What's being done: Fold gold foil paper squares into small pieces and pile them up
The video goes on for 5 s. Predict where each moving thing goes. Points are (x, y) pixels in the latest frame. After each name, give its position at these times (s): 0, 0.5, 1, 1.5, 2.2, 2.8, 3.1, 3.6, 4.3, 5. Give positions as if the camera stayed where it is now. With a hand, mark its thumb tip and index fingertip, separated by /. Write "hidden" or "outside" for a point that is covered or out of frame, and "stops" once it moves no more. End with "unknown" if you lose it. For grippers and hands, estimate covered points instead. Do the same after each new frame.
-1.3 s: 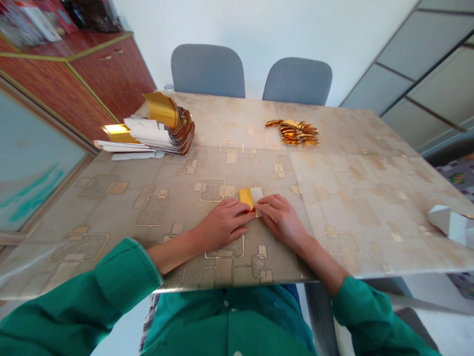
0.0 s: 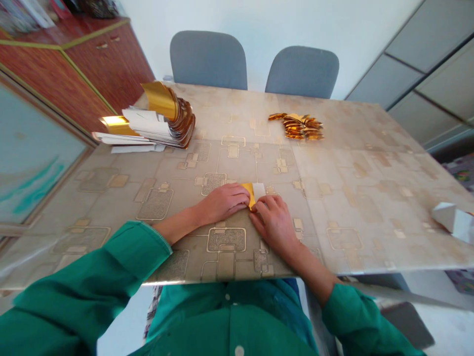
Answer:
left hand: (250, 205)/(249, 206) (252, 202)/(248, 203) (255, 200)/(246, 200) (252, 200)/(246, 201) (248, 198)/(242, 195) (245, 211)/(249, 206) (244, 215)/(251, 208) (246, 218)/(255, 212) (242, 215)/(254, 211) (242, 207)/(246, 204)
right hand: (251, 213)/(252, 212) (255, 209)/(256, 214) (256, 208)/(257, 214) (256, 212)/(250, 209) (255, 217)/(250, 208) (257, 217)/(251, 206) (255, 214)/(251, 203) (261, 211)/(249, 202) (260, 216)/(249, 209) (255, 215)/(249, 210)

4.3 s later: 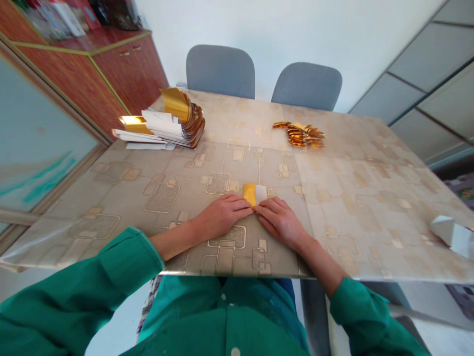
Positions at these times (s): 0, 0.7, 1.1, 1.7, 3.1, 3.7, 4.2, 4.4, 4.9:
left hand: (244, 215)/(255, 212) (244, 208)/(248, 205) (246, 203)/(248, 203) (251, 204)/(251, 203) (246, 212)/(259, 208) (247, 213)/(256, 208) (247, 213)/(256, 207) (246, 213)/(255, 208) (245, 205)/(246, 203)
right hand: (260, 216)/(250, 209) (256, 216)/(250, 210) (256, 211)/(253, 206) (256, 212)/(255, 204) (259, 201)/(264, 204) (259, 200)/(268, 200) (259, 205)/(259, 209) (263, 206)/(261, 208) (257, 213)/(250, 210)

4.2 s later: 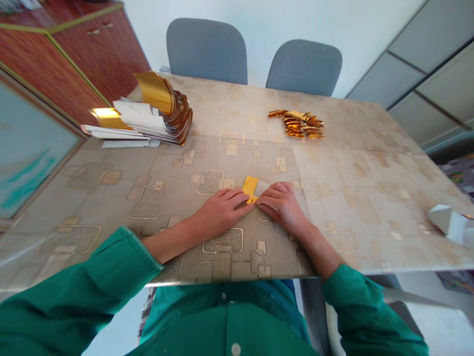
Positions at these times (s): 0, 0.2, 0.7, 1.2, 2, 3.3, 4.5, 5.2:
left hand: (243, 212)/(253, 206) (242, 212)/(252, 206) (241, 204)/(242, 201) (241, 204)/(246, 200) (242, 202)/(245, 197) (239, 203)/(245, 195) (248, 204)/(244, 203) (247, 202)/(243, 199)
right hand: (256, 204)/(256, 208) (261, 204)/(258, 207) (254, 213)/(246, 209) (260, 200)/(254, 192) (256, 210)/(255, 202) (254, 206)/(255, 203) (253, 209)/(252, 210) (253, 211)/(247, 208)

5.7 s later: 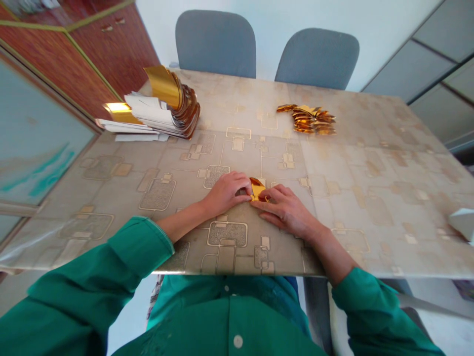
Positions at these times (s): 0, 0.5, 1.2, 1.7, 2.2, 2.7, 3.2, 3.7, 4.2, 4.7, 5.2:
left hand: (253, 198)/(249, 196) (247, 197)/(252, 200) (231, 199)/(249, 203) (251, 202)/(251, 204) (245, 195)/(247, 196) (240, 208)/(250, 206) (243, 214)/(252, 208) (242, 220)/(254, 205) stops
right hand: (260, 214)/(251, 205) (261, 214)/(251, 206) (261, 214)/(252, 207) (266, 199)/(257, 198) (265, 205)/(257, 195) (257, 208)/(253, 207) (256, 201)/(258, 202) (257, 201)/(261, 203) (257, 199)/(259, 202) (263, 199)/(258, 200) (266, 211)/(259, 204)

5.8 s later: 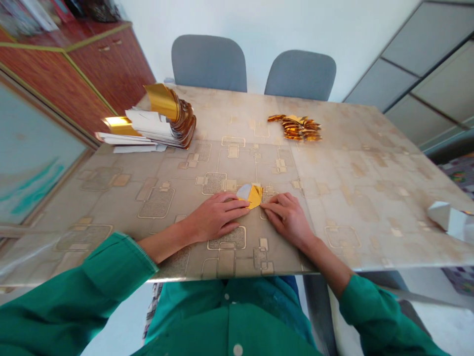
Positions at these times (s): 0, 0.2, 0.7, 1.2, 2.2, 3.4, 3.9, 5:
gold foil paper square: (250, 196) (250, 195) (247, 194) (246, 195) (244, 195) (243, 192) stops
left hand: (239, 223)/(250, 211) (241, 223)/(250, 210) (240, 210)/(246, 208) (236, 207)/(245, 204) (235, 202)/(238, 201) (239, 203)/(238, 200) (236, 193)/(235, 193) (236, 192)/(239, 191)
right hand: (268, 208)/(261, 206) (270, 197)/(265, 194) (258, 201)/(251, 200) (254, 207)/(247, 205) (254, 196)/(246, 193) (250, 199)/(246, 198) (249, 191)/(246, 191) (250, 190)/(250, 192)

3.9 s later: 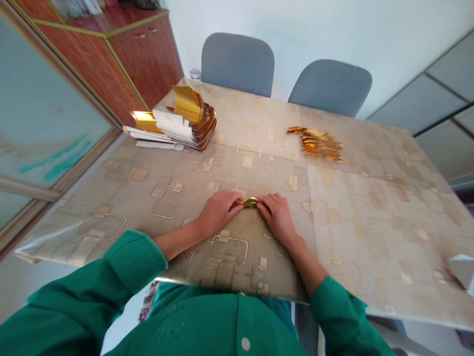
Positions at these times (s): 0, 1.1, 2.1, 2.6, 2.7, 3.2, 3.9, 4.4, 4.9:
right hand: (257, 204)/(254, 202) (257, 202)/(257, 204) (259, 206)/(252, 199) (260, 206)/(254, 200) (260, 206)/(254, 200) (259, 206)/(252, 197) (263, 218)/(256, 212) (255, 207)/(251, 200) (255, 205)/(254, 199)

